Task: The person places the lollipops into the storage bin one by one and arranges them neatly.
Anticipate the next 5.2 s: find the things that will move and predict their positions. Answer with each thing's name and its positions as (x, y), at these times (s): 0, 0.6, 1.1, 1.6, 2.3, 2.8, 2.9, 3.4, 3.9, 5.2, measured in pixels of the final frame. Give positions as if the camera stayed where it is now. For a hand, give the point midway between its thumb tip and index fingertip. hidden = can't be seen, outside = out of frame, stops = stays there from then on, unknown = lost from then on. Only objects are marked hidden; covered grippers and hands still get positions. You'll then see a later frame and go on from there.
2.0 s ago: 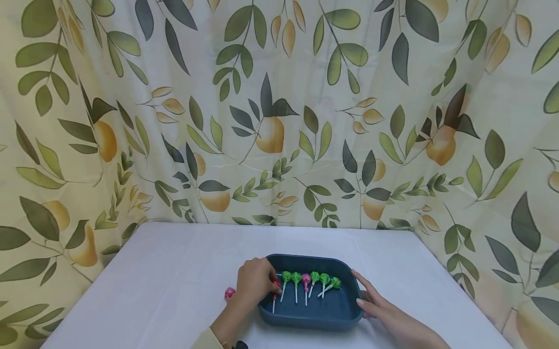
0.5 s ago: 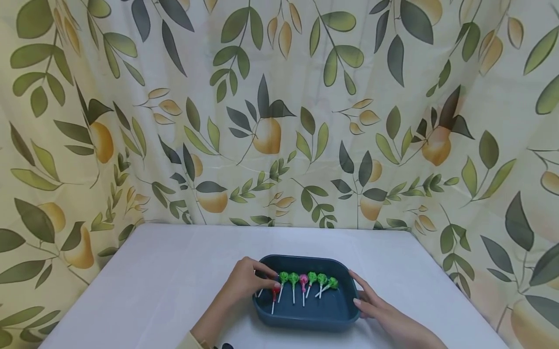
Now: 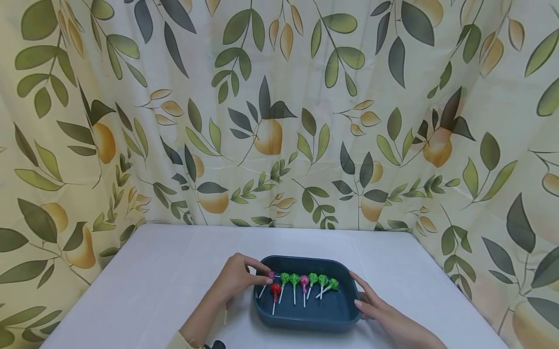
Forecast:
pink lollipop: (228, 299) (228, 299) (228, 299) (228, 299) (229, 300) (229, 300) (228, 299) (228, 300) (228, 295) (251, 275)
left hand: (280, 276) (258, 275) (239, 281) (238, 286) (242, 292) (242, 294) (242, 294) (241, 296) (241, 291) (264, 270)

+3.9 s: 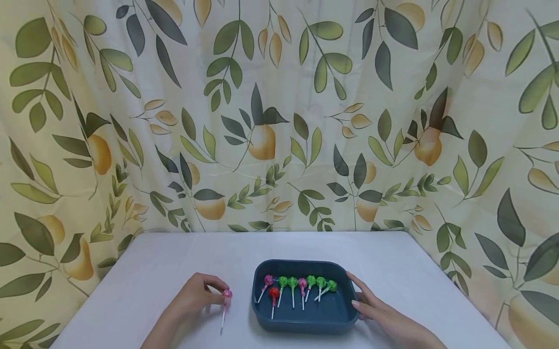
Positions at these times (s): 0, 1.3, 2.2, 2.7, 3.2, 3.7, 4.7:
pink lollipop: (226, 301) (248, 279) (273, 278) (283, 279) (288, 284) (288, 295) (287, 300)
left hand: (239, 295) (261, 274) (286, 272) (296, 273) (301, 280) (300, 291) (301, 295)

